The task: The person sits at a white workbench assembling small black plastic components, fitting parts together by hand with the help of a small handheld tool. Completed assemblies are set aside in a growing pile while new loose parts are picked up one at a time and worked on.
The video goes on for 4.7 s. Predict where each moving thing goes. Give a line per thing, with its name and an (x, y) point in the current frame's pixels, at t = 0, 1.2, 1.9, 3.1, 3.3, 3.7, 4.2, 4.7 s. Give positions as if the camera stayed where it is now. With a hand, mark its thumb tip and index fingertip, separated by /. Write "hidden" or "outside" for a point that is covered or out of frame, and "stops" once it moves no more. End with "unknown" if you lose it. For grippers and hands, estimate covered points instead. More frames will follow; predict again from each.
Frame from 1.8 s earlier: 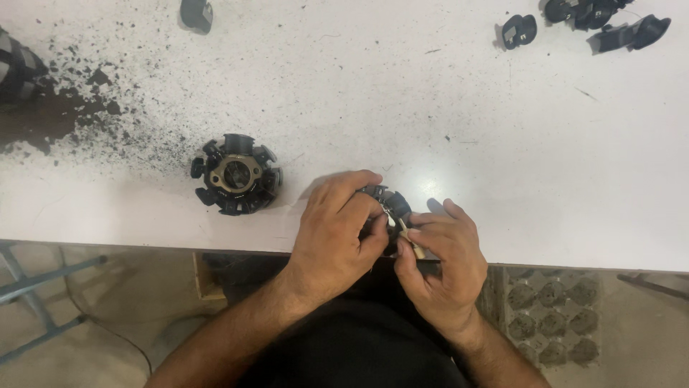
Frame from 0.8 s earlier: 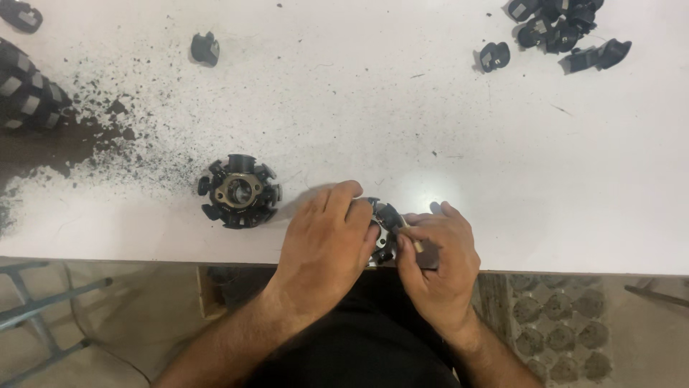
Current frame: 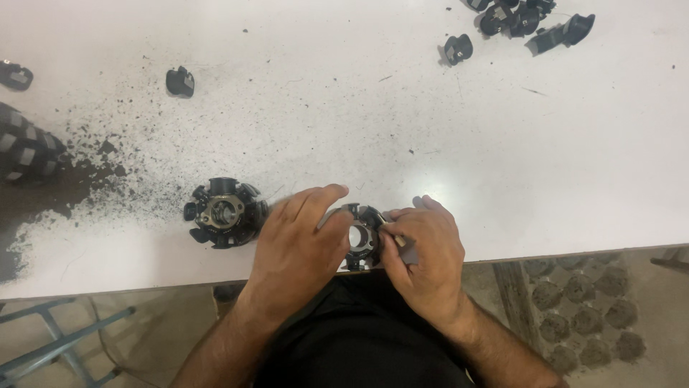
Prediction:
black stator with metal center ring: (354, 236) (357, 240) (434, 197) (455, 184) stops
black stator with metal center ring: (223, 212) (223, 212) (225, 209) (335, 236) (343, 235) stops
small blade tool with pale handle: (394, 234) (376, 237) (457, 197) (382, 228) (388, 237) (381, 245) (378, 246) (384, 244)
left hand: (346, 230)/(344, 217) (358, 249)/(351, 228) (270, 215)/(197, 163) (326, 269)/(312, 254) (359, 248)/(352, 227) (348, 239)/(342, 226) (358, 238)/(350, 229) (353, 233)/(347, 222)
right hand: (385, 233)/(390, 225) (375, 244)/(379, 240) (448, 198)/(459, 188) (373, 232)/(377, 222) (378, 238)/(385, 227) (374, 246)/(378, 238) (373, 245)/(374, 239) (377, 244)/(383, 236)

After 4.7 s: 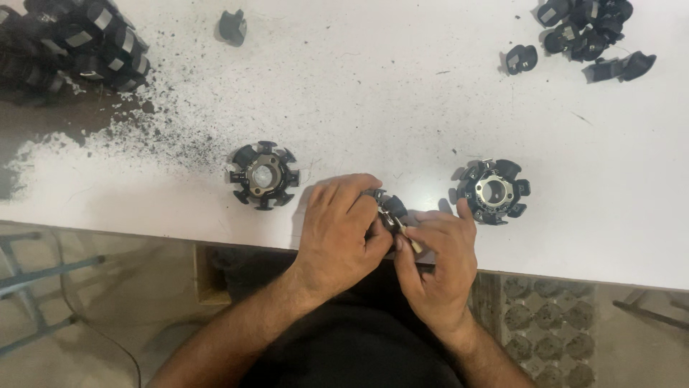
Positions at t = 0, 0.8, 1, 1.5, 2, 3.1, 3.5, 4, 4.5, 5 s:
black stator with metal center ring: (372, 220) (372, 220) (370, 221) (370, 222) (371, 221) (378, 228) (377, 227) (422, 226) (493, 196) (499, 197)
black stator with metal center ring: (264, 176) (264, 176) (264, 176) (264, 176) (264, 176) (264, 176) (264, 176) (264, 176) (365, 228) (372, 219)
small blade tool with pale handle: (409, 238) (404, 232) (421, 231) (407, 224) (409, 223) (404, 235) (404, 233) (446, 234) (520, 201) (416, 227)
left hand: (379, 221)/(376, 209) (374, 218)/(367, 212) (356, 209)/(343, 200) (370, 209)/(370, 194) (359, 217)/(363, 207) (367, 226)/(368, 213) (372, 230)/(370, 218) (315, 205)/(270, 149) (352, 269)/(368, 173) (390, 239)/(373, 221)
right hand: (400, 237)/(411, 229) (402, 234)/(407, 228) (411, 231)/(423, 228) (400, 224)/(410, 216) (399, 224)/(407, 216) (394, 233)/(403, 229) (395, 233)/(403, 228) (431, 226)/(442, 221) (510, 204)/(528, 199) (405, 226)/(415, 219)

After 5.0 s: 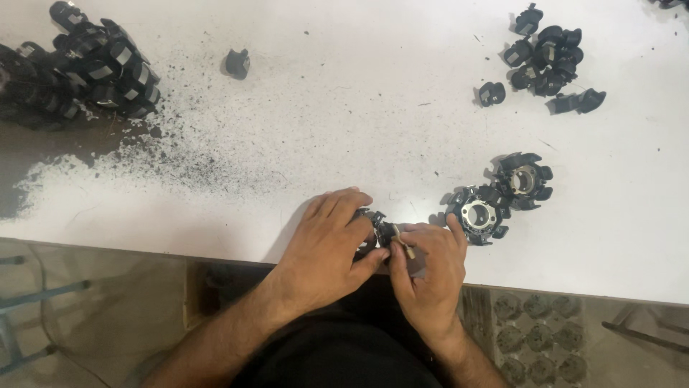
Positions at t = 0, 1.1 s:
small blade tool with pale handle: (404, 244) (396, 259)
left hand: (380, 255)/(364, 238) (369, 246)/(365, 233)
right hand: (394, 243)/(403, 235) (387, 259)/(399, 251)

